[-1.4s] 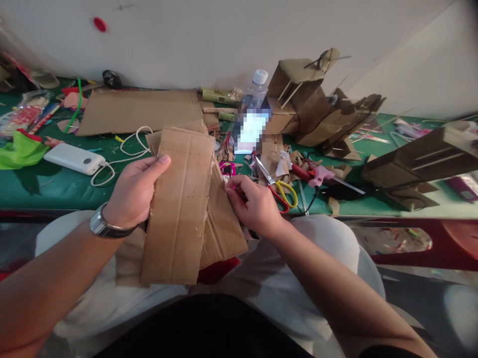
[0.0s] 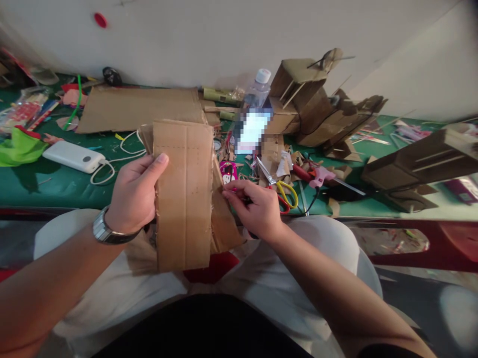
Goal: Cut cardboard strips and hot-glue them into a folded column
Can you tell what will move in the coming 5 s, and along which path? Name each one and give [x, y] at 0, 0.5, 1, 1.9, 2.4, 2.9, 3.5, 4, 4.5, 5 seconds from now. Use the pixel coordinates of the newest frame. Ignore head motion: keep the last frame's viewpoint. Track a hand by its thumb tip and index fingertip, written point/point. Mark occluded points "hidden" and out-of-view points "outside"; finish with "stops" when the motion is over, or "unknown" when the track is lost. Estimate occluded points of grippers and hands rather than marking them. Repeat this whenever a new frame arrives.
bunch of folded brown cardboard strips: [184, 196] hidden hidden [174, 181] [181, 186] [177, 181] [178, 173] [184, 170] [189, 174] [178, 164]
right hand: [226, 192]/[224, 189] [229, 195]/[224, 198] [227, 201]/[229, 207] [252, 141]/[251, 148] [246, 146]/[244, 153] [206, 216]/[213, 206] [210, 202]/[215, 203] [220, 190]/[225, 195] [231, 181]/[232, 187] [248, 169]/[247, 182]

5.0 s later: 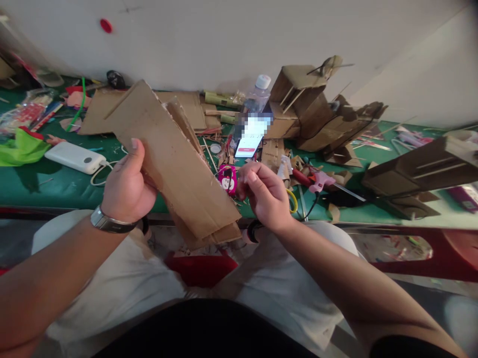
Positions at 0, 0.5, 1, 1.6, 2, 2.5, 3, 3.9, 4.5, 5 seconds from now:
bunch of folded brown cardboard strips: [176, 167] [181, 173] [182, 174] [189, 180] [191, 187] [190, 183] [191, 202] [199, 213] [196, 218] [199, 207]
left hand: [140, 137]/[152, 136] [151, 142]/[163, 142] [149, 140]/[159, 142] [161, 148]/[173, 148] [172, 159]/[182, 159] [166, 152]/[175, 153] unknown
right hand: [245, 174]/[245, 187] [223, 193]/[226, 197] [228, 196]/[232, 201] [236, 177]/[238, 179] [220, 194]/[219, 192] [223, 196]/[222, 199] [220, 192]/[224, 195] [238, 175]/[242, 185] [214, 197]/[217, 187] [219, 187]/[219, 173]

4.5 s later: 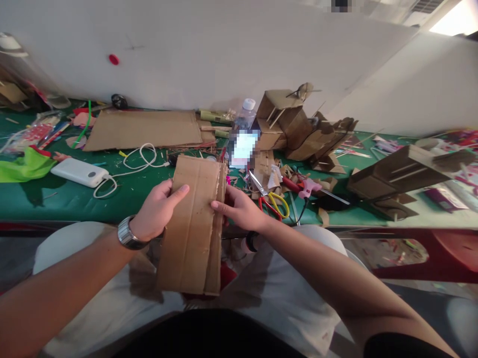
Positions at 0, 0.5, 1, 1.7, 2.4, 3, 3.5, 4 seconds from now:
bunch of folded brown cardboard strips: [194, 224] [196, 214] [206, 201] [201, 199] [191, 193] [196, 188] [202, 173] [203, 174]
left hand: [191, 185]/[194, 181] [197, 190]/[195, 178] [205, 202]/[207, 191] unknown
right hand: [210, 204]/[213, 195] [215, 195]/[214, 183] [211, 199]/[219, 168] [219, 191]/[215, 170] [188, 269]/[203, 189] [214, 217]/[228, 173] [230, 198]/[234, 177] [230, 198]/[234, 175]

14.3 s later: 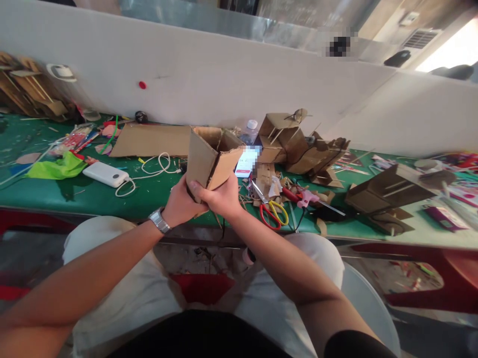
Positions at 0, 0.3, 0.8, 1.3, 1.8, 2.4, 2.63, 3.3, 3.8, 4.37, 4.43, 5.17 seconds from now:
bunch of folded brown cardboard strips: [211, 164] [207, 166] [216, 166] [210, 168] [211, 168] [212, 166] [212, 165] [217, 170] [219, 169] [212, 166] [213, 166] [228, 190]
right hand: [188, 183]/[201, 167] [183, 191]/[205, 150] [199, 187]/[210, 160] [195, 188]/[211, 160] [194, 186]/[211, 162] [197, 182]/[210, 162] [197, 187]/[212, 160] [235, 174]/[238, 172] [241, 177]/[241, 177] [247, 175]/[243, 176] stops

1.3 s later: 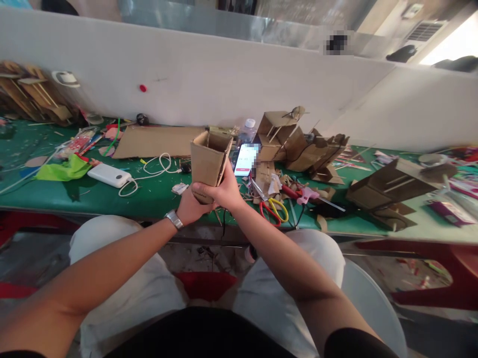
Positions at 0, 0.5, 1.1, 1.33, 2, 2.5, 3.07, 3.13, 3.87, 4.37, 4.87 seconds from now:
bunch of folded brown cardboard strips: [209, 166] [210, 166] [212, 165] [211, 163] [216, 167] [218, 167] [211, 164] [213, 164] [226, 187] [208, 199] [194, 198]
left hand: [218, 202]/[210, 184] [218, 202]/[210, 185] [219, 202]/[208, 185] [219, 203]/[208, 185] [221, 206]/[206, 184] [220, 204]/[204, 182] [220, 204]/[205, 183] [221, 206]/[206, 185] [227, 218]/[222, 193] [206, 201]/[217, 200] [188, 197]/[194, 198]
right hand: [195, 185]/[210, 158] [194, 183]/[210, 161] [197, 180]/[209, 161] [196, 184]/[211, 159] [232, 171]/[236, 169] [239, 173]/[238, 174] [243, 171]/[240, 172] [244, 170]/[240, 174] [242, 170]/[239, 175] [208, 188]/[209, 193] [197, 201]/[198, 206]

